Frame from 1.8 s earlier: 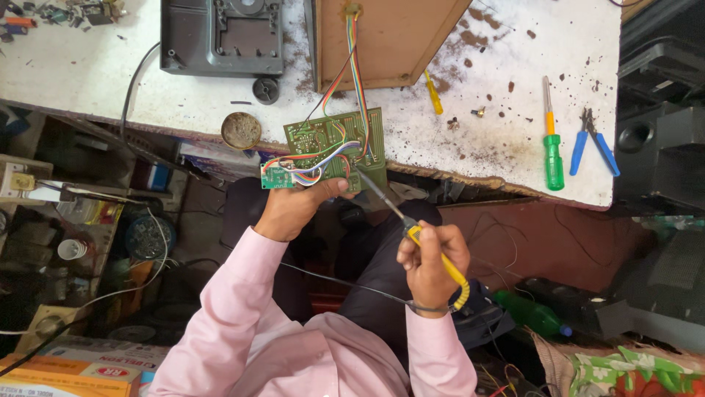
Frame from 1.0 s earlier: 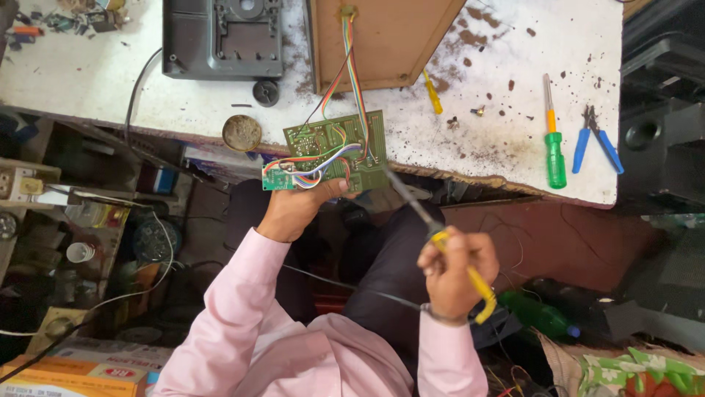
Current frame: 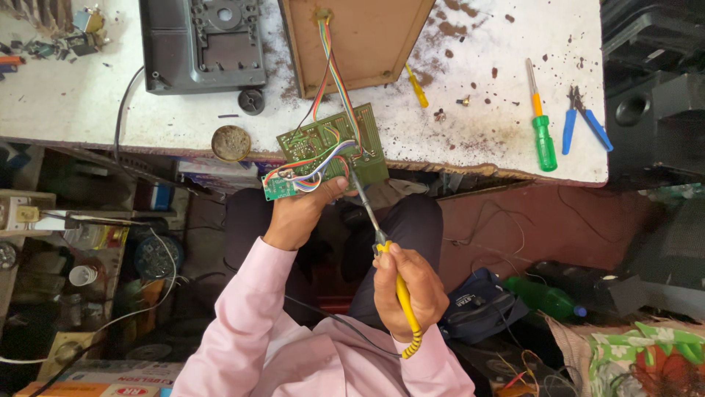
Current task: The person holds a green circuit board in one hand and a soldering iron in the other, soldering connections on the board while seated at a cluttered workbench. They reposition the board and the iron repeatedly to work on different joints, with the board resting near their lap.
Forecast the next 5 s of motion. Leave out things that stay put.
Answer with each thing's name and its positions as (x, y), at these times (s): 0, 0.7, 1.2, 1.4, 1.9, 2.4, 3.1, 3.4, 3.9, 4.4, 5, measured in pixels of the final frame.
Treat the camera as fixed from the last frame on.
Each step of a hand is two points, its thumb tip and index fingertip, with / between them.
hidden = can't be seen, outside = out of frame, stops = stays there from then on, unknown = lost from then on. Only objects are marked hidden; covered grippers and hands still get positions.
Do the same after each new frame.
yellow-handled soldering iron: (384, 247) (424, 232) (421, 225) (425, 219) (421, 223) (464, 198) (424, 220) (424, 219) (408, 232) (479, 209) (430, 224)
right hand: (388, 255)/(396, 247) (444, 231)/(434, 234) (441, 223)/(431, 228) (443, 214)/(434, 219) (436, 219)/(430, 225) (487, 200)/(474, 206) (443, 216)/(435, 220) (439, 214)/(432, 223) (418, 235)/(418, 234) (489, 202)/(478, 206) (448, 220)/(440, 223)

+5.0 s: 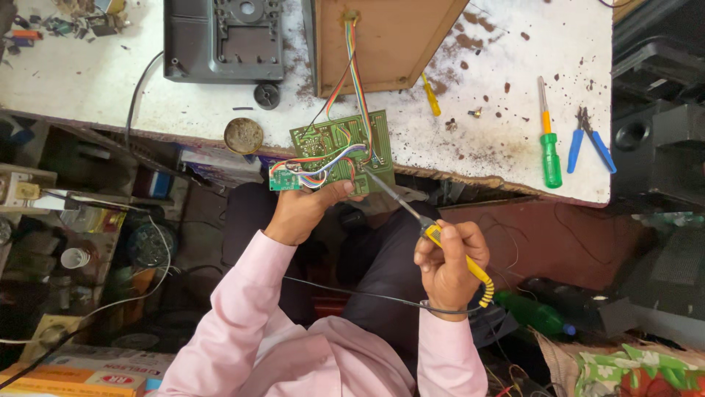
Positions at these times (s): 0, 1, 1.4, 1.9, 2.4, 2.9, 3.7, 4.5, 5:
yellow-handled soldering iron: (433, 232) (425, 230) (416, 239) (476, 224) (410, 253) (395, 246) (434, 249) (428, 230) (422, 243)
right hand: (452, 228)/(443, 231) (442, 226)/(434, 232) (430, 239)/(428, 239) (487, 214)/(475, 218) (418, 258)/(421, 248) (397, 251)/(405, 240) (446, 253)/(444, 245) (447, 227)/(435, 228) (442, 244)/(436, 241)

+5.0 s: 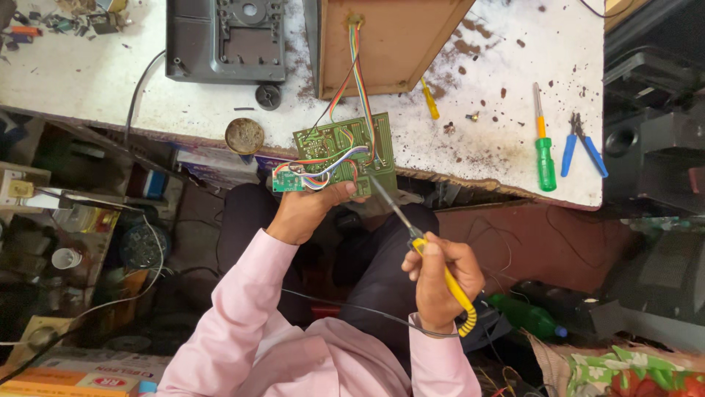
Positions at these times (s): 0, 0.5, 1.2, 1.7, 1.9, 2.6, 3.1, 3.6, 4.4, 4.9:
green circuit board with wires: (346, 157) (350, 156) (367, 126) (359, 155) (363, 153) (362, 150) (362, 151) (358, 153) (359, 152) (356, 141)
yellow-handled soldering iron: (420, 244) (478, 216) (295, 154) (433, 197) (467, 237) (448, 224) (439, 231) (477, 210) (444, 222) (442, 205)
left hand: (351, 186)/(354, 169) (358, 183)/(357, 159) (356, 163)/(352, 146) (359, 182)/(362, 160) (361, 180)/(364, 156) (362, 181)/(365, 160) (363, 181)/(363, 159) (362, 179)/(363, 155) (363, 182)/(364, 156) (361, 168)/(360, 135)
right hand: (439, 245)/(433, 242) (495, 212)/(480, 214) (280, 150)/(283, 138) (450, 194)/(438, 189) (489, 234)/(474, 230) (467, 219)/(454, 217) (456, 228)/(446, 227) (499, 206)/(484, 211) (464, 217)/(454, 219) (453, 188)/(441, 187)

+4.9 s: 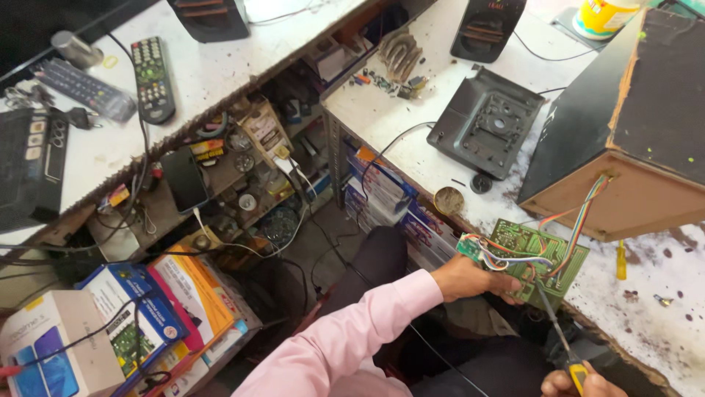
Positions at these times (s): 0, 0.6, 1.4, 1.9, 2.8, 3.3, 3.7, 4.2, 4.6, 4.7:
green circuit board with wires: (533, 259) (535, 261) (521, 268) stops
yellow-handled soldering iron: (576, 369) (601, 382) (574, 387) (570, 378) outside (583, 392) (572, 384) stops
left hand: (527, 283)/(539, 256) (526, 285)/(542, 255) (511, 293)/(520, 279) stops
right hand: (600, 362)/(585, 351) (645, 379)/(617, 365) outside/(586, 387) (591, 388)/(579, 377) outside outside/(594, 394) (595, 392)/(581, 383) stops

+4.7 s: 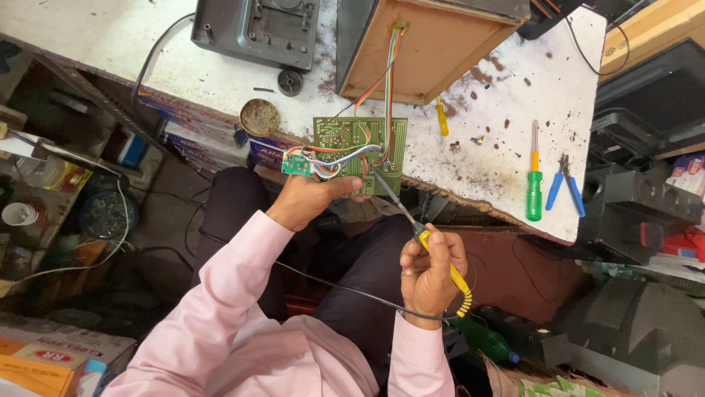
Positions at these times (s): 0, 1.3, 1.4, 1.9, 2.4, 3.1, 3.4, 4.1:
yellow-handled soldering iron: (424, 237) (428, 242) (426, 243) (427, 247) (426, 243) (458, 237) (453, 251) (451, 248)
right hand: (439, 235)/(430, 234) (443, 242)/(434, 240) (443, 242)/(433, 241) (444, 247)/(435, 245) (443, 242)/(433, 240) (476, 234)/(463, 235) (470, 250)/(459, 247) (463, 258)/(463, 243)

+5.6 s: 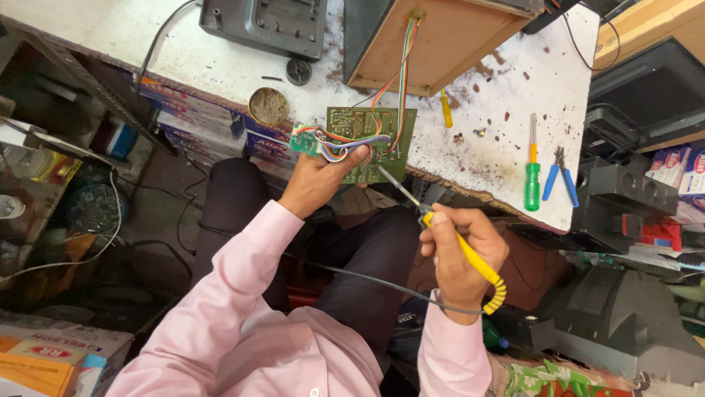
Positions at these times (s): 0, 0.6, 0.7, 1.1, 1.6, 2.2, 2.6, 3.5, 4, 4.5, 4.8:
green circuit board with wires: (369, 144) (364, 142) (364, 142) (362, 134) (358, 133) (362, 132) stops
yellow-handled soldering iron: (432, 218) (439, 123) (438, 122) (460, 186) (418, 221) (406, 217) (402, 219) (417, 215) (406, 211) stops
left hand: (371, 144)/(377, 137) (370, 139)/(372, 132) (368, 137)/(370, 132) (363, 134)/(367, 130) (357, 131)/(366, 124) (359, 127)/(365, 125) (359, 126)/(366, 125) (359, 123)/(367, 123) stops
right hand: (441, 213)/(437, 210) (444, 103)/(440, 120) (431, 116)/(429, 131) (466, 182)/(462, 186) (427, 222)/(425, 214) (398, 222)/(406, 212) (395, 225)/(392, 215) (409, 222)/(418, 212) (394, 218)/(400, 209) (388, 218)/(389, 210) (388, 216)/(390, 208)

